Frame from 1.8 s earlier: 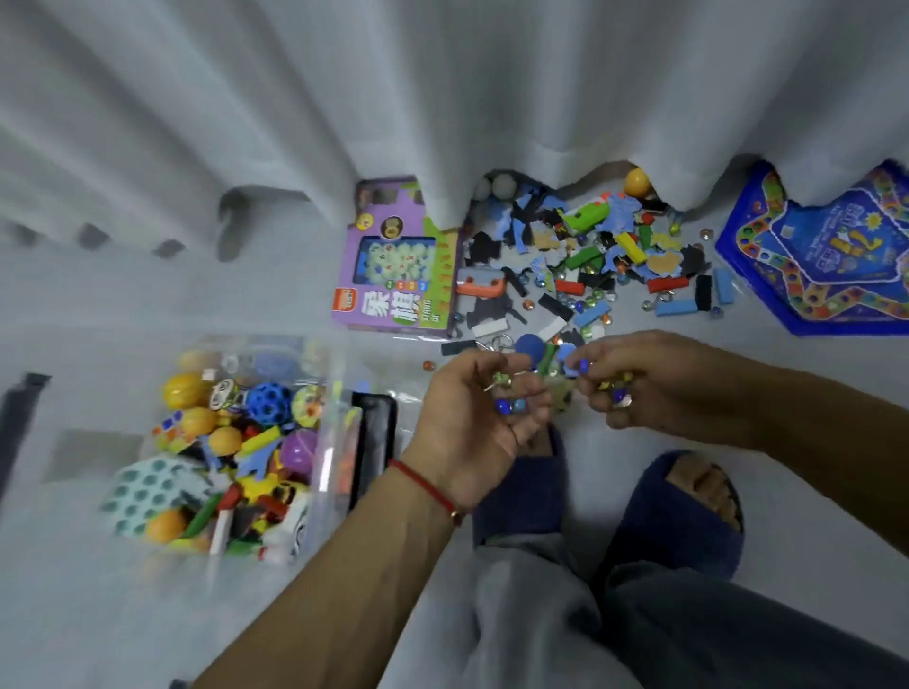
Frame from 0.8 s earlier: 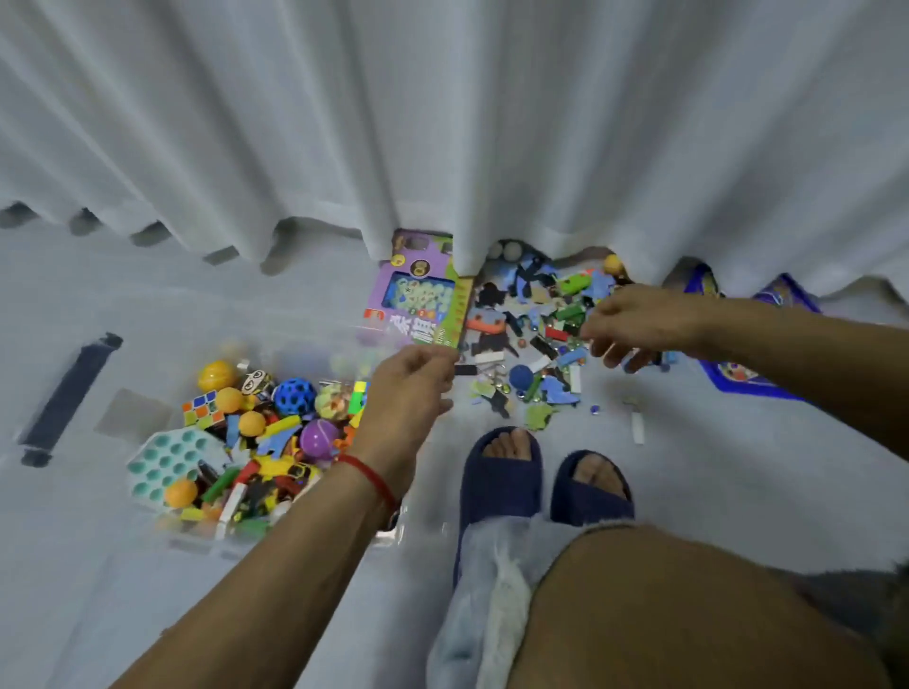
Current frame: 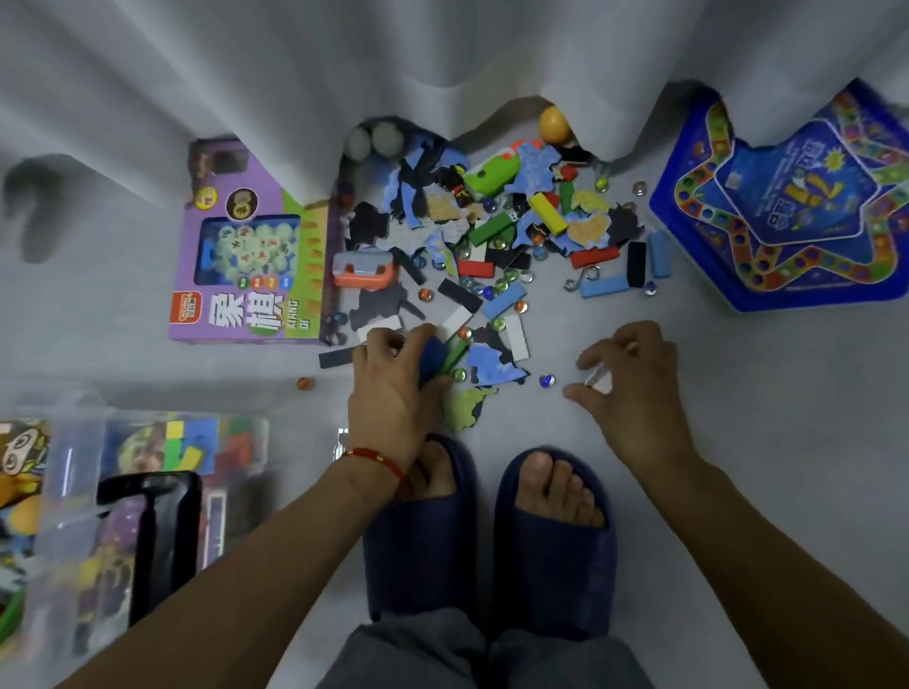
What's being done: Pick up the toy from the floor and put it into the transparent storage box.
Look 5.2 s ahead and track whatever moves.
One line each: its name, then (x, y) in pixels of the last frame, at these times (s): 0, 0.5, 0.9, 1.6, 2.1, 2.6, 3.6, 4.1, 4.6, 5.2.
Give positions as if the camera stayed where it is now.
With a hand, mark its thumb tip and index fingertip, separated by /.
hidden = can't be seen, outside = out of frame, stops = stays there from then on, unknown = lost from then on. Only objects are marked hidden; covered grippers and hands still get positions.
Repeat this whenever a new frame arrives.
white domino block: (599, 378) (623, 383) hidden hidden (561, 387) (501, 437) hidden hidden hidden hidden
round blue toy: (430, 355) (423, 347) (357, 396) hidden hidden (244, 461) hidden hidden hidden hidden
green domino block: (454, 355) (454, 355) (454, 355) (461, 348) (480, 341) (302, 380) hidden hidden hidden hidden
white domino block: (516, 337) (516, 337) (516, 337) (524, 335) (540, 334) (421, 358) hidden hidden hidden hidden
black domino block: (337, 358) (337, 358) (337, 358) (337, 358) (337, 358) (337, 358) (337, 358) (337, 358) (354, 358) (356, 365)
left hand: (445, 377)/(430, 330) (446, 362)/(424, 330) (388, 391)/(374, 382) (471, 354)/(451, 328) (466, 344)/(452, 328) (236, 410)/(261, 405) outside (326, 399)/(300, 365) (352, 372)/(352, 349) (354, 375)/(353, 353)
right hand: (570, 390)/(582, 372) (603, 367)/(602, 344) (547, 379)/(549, 364) (530, 324)/(543, 323) (539, 333)/(550, 354) (394, 380)/(403, 427) (383, 375)/(419, 379) (479, 411)/(457, 355) (466, 418)/(475, 374) (473, 418)/(486, 350)

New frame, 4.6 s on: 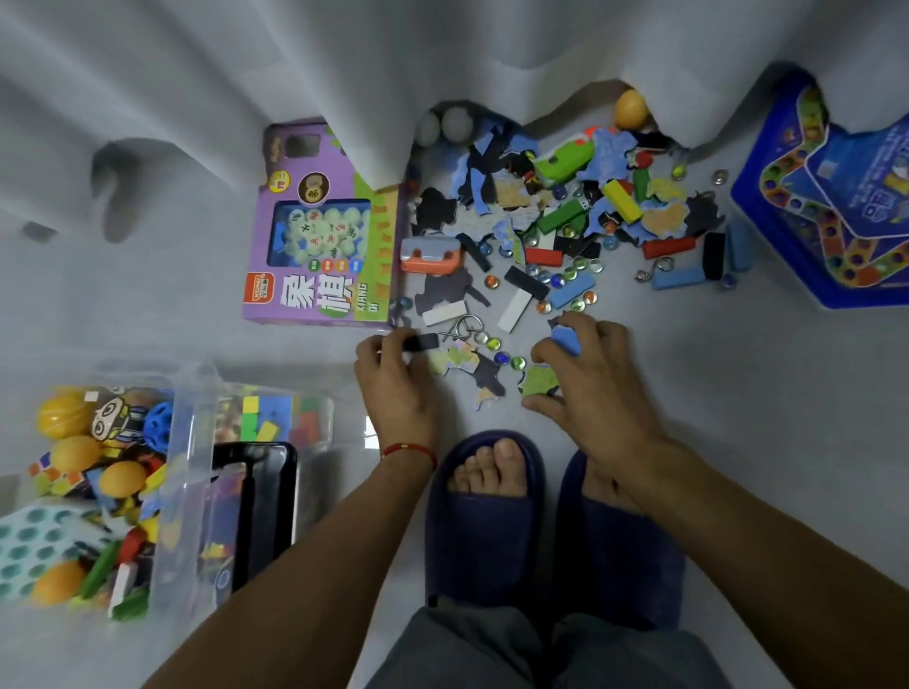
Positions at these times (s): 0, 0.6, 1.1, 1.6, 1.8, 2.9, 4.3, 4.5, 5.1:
black domino block: (419, 342) (423, 350) (483, 375) (490, 399) (502, 398) hidden hidden hidden hidden
green and blue puzzle pieces: (548, 367) (550, 387) (551, 388) (568, 397) (601, 392) hidden hidden hidden hidden
gray and multicolored puzzle pieces: (472, 365) (472, 365) (472, 365) (472, 365) (472, 365) (472, 365) (446, 359) (446, 351) (442, 365)
handful of glass marbles: (501, 354) (501, 354) (501, 354) (501, 354) (501, 354) hidden (496, 351) (508, 360) (546, 390)
left hand: (417, 357)/(417, 334) (422, 359)/(421, 337) (488, 377)/(504, 370) (500, 377)/(517, 395) (511, 367)/(524, 384) outside (483, 377)/(452, 359) (470, 363)/(435, 334) (456, 384)/(431, 361)
right hand: (530, 406)/(540, 363) (538, 407)/(553, 339) (541, 405)/(549, 363) (550, 404)/(568, 373) (568, 401)/(598, 410) (31, 491)/(154, 445) (492, 366)/(505, 333) (495, 368)/(501, 348) (531, 353)/(521, 354)

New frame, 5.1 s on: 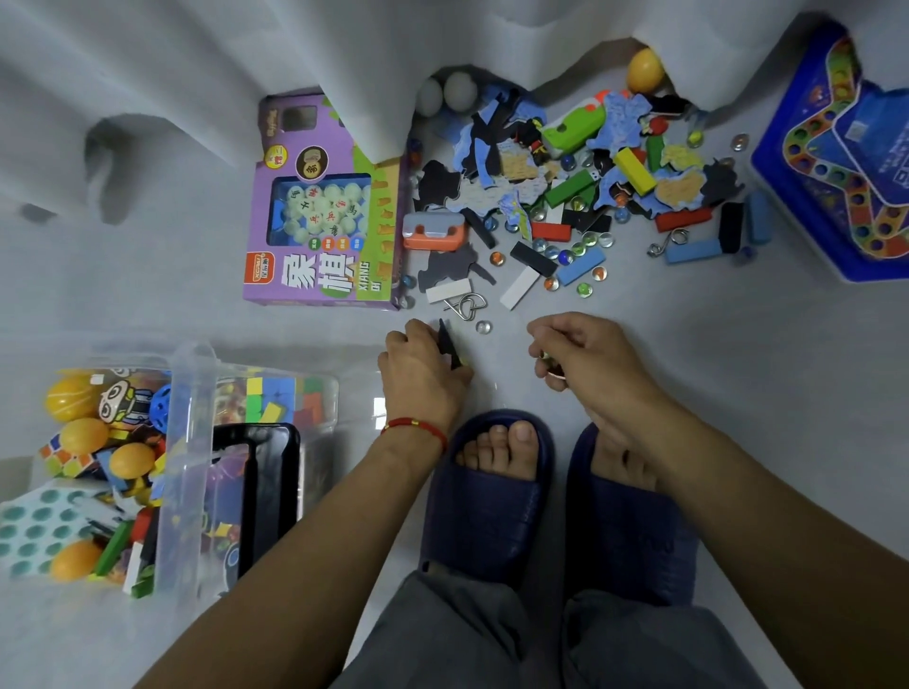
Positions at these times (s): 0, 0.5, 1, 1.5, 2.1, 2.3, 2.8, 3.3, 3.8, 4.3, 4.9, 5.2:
gray and multicolored puzzle pieces: (447, 345) (458, 349) (439, 350) outside hidden hidden hidden hidden hidden hidden hidden hidden
handful of glass marbles: (554, 369) (448, 415) (242, 505) outside hidden hidden hidden hidden hidden hidden hidden hidden
orange and blue plastic toy: (433, 230) (433, 230) (433, 230) (433, 230) (433, 230) (433, 230) (446, 235) (459, 240) hidden hidden (232, 262) outside
large dark puzzle pieces: hidden hidden hidden hidden hidden hidden hidden hidden (465, 195) (457, 173) outside outside
left hand: (461, 365)/(436, 341) (448, 373)/(446, 361) (461, 380)/(467, 362) outside outside (117, 455)/(132, 433) (455, 237)/(446, 205) (447, 246)/(430, 202) (444, 236)/(424, 196) (448, 212)/(418, 183) (127, 202)/(146, 209) outside
right hand: (538, 332)/(528, 333) (514, 325)/(517, 300) (532, 348)/(533, 362) outside outside/(7, 415) (474, 192)/(522, 224) (511, 243)/(500, 169) (502, 233)/(480, 178) (505, 233)/(480, 163) (539, 208)/(510, 177) (446, 58)/(460, 93) outside

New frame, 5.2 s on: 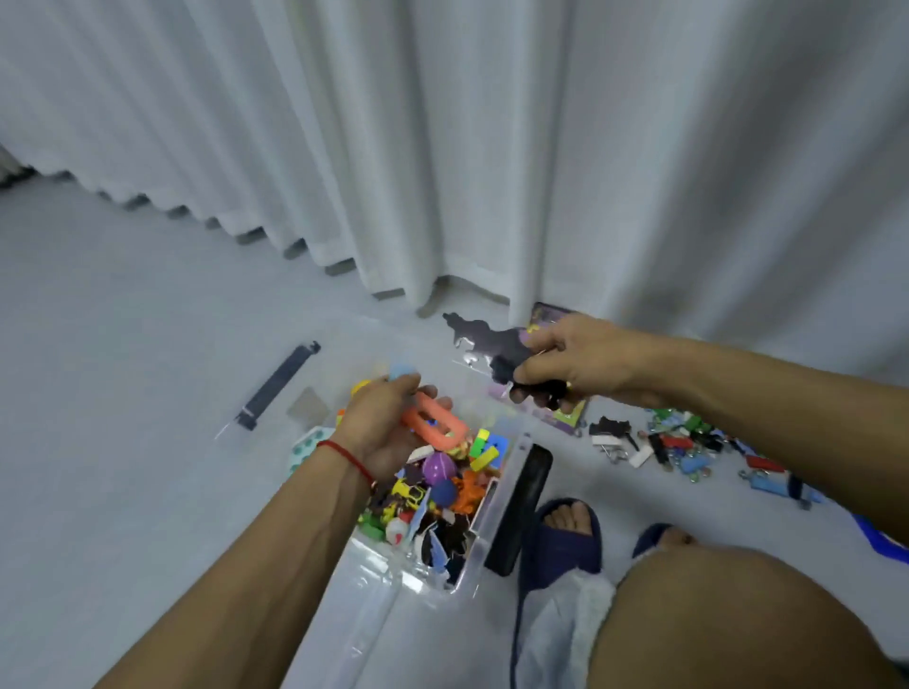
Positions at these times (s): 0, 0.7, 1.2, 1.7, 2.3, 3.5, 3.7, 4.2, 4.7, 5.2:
orange and blue plastic toy: (430, 416) hidden hidden hidden hidden hidden hidden (398, 504) stops
large dark puzzle pieces: (494, 349) hidden hidden hidden hidden hidden hidden (446, 469) (446, 469) hidden
pair of white balls: (634, 340) (634, 340) (634, 340) (638, 341) hidden (579, 392) (460, 422) (433, 439) (406, 457) hidden
orange ball: (750, 376) (750, 376) (750, 376) (750, 376) (735, 382) (746, 357) (645, 335) (409, 406) (409, 406) hidden
green toy gun with orange tip: (703, 385) (703, 385) (703, 385) (703, 385) (703, 385) (708, 355) (605, 341) (414, 440) stops
bunch of blue and black puzzle pieces: hidden hidden hidden hidden hidden hidden hidden hidden (749, 411) (728, 425)
left hand: (423, 380)/(425, 381) (554, 409)/(559, 392) (657, 419)/(654, 403) (649, 354)/(644, 331) (630, 359)/(639, 348) (579, 354)/(598, 365) (463, 388)/(471, 388) (387, 406)/(399, 403) (648, 420)/(639, 403) (668, 404)/(646, 366)
right hand: (518, 377)/(518, 381) (754, 386)/(753, 398) (751, 469)/(767, 446) (759, 402)/(775, 365) (741, 381)/(741, 371) (721, 319)/(716, 349) (581, 301)/(606, 340) (540, 360)/(546, 370) (799, 489)/(805, 470) (705, 452)/(729, 401)

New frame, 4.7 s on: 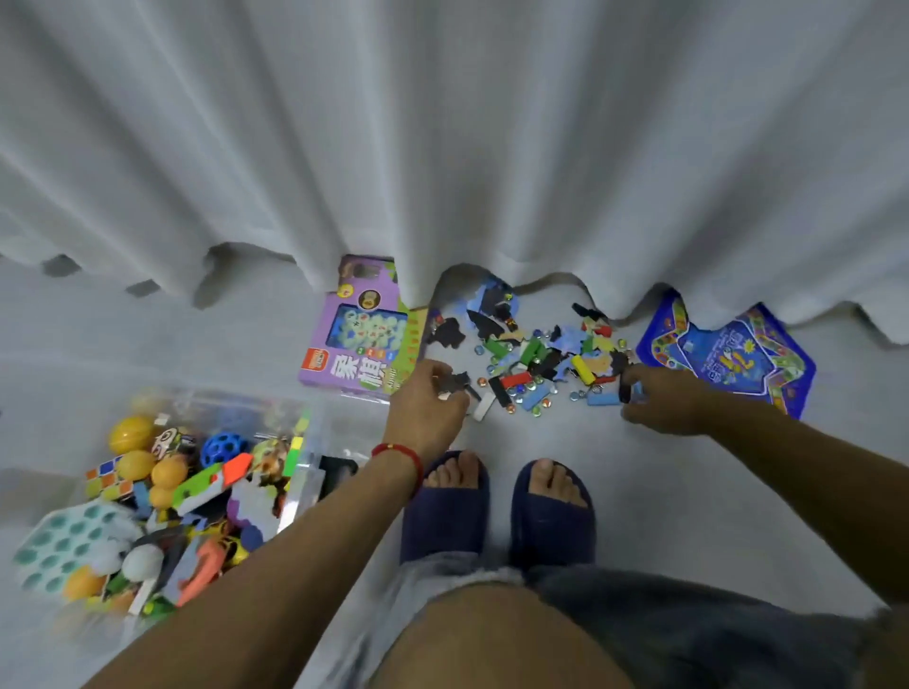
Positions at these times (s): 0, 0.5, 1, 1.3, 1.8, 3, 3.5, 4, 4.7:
bunch of blue and black puzzle pieces: (571, 341) (566, 349) (558, 340) (562, 338) (591, 346) (197, 550) hidden hidden hidden
bunch of blue and tan puzzle pieces: (491, 305) (491, 305) (491, 305) (491, 305) (491, 305) (491, 305) (491, 305) (479, 310) (474, 318)
left hand: (462, 390)/(453, 370) (505, 344)/(477, 307) (502, 337)/(496, 312) (495, 337)/(491, 315) (487, 338)/(483, 324) (112, 489)/(88, 465) (445, 333)/(441, 296) (453, 289)/(462, 271) (465, 311)/(468, 305)
right hand: (621, 414)/(626, 389) (547, 384)/(563, 324) (556, 368)/(550, 332) (564, 361)/(556, 339) (579, 346)/(574, 329) (166, 429)/(183, 425) (560, 312)/(547, 278) (503, 308)/(504, 272) (471, 322)/(501, 293)

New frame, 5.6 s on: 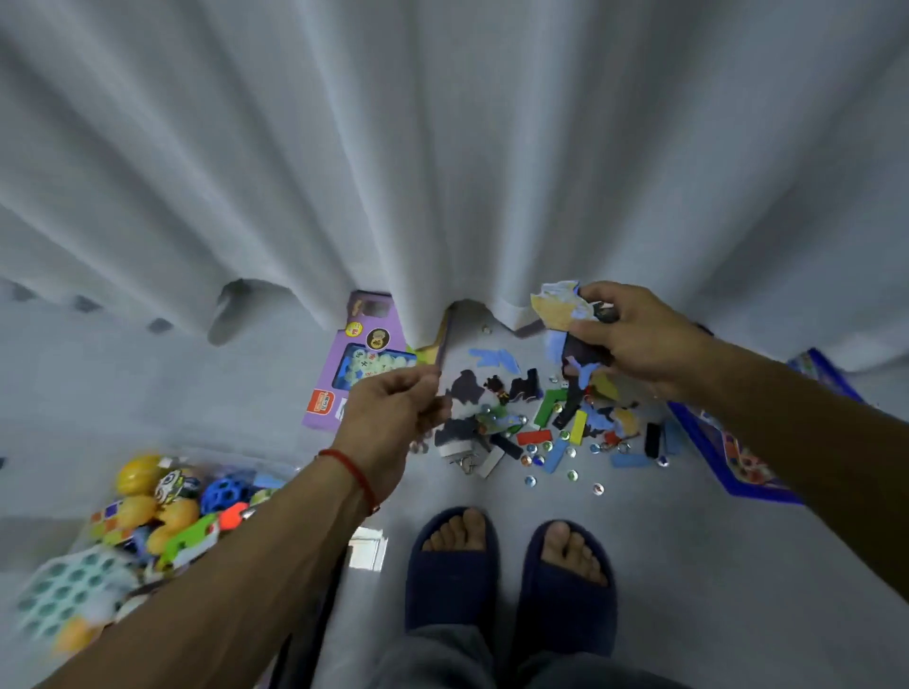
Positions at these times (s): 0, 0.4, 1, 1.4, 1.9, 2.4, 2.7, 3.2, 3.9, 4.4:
bunch of blue and tan puzzle pieces: (568, 320) (172, 473) (59, 682) hidden hidden hidden hidden hidden hidden hidden
white block and metal ring puzzle: (458, 456) (458, 456) (458, 456) (458, 456) (458, 456) (458, 456) (457, 459) (461, 462) (432, 499) outside
handful of glass marbles: hidden hidden hidden hidden (595, 481) (587, 471) (565, 468) (553, 472) (526, 481) (120, 640)
left hand: (430, 383)/(438, 378) (41, 580)/(75, 574) (331, 495)/(347, 456) (461, 482)/(465, 459) (426, 468)/(436, 431) (424, 465)/(435, 451) (432, 457)/(439, 444) (459, 450)/(471, 447) (433, 468)/(451, 467) outside/(33, 679)
right hand: (568, 327)/(562, 309) (93, 515)/(113, 482) (585, 411)/(592, 402) (543, 497)/(533, 470) (592, 484)/(588, 464) (586, 474)/(584, 459) (576, 492)/(561, 466) (601, 444)/(597, 471) (519, 437)/(509, 451) (78, 628)/(117, 621)

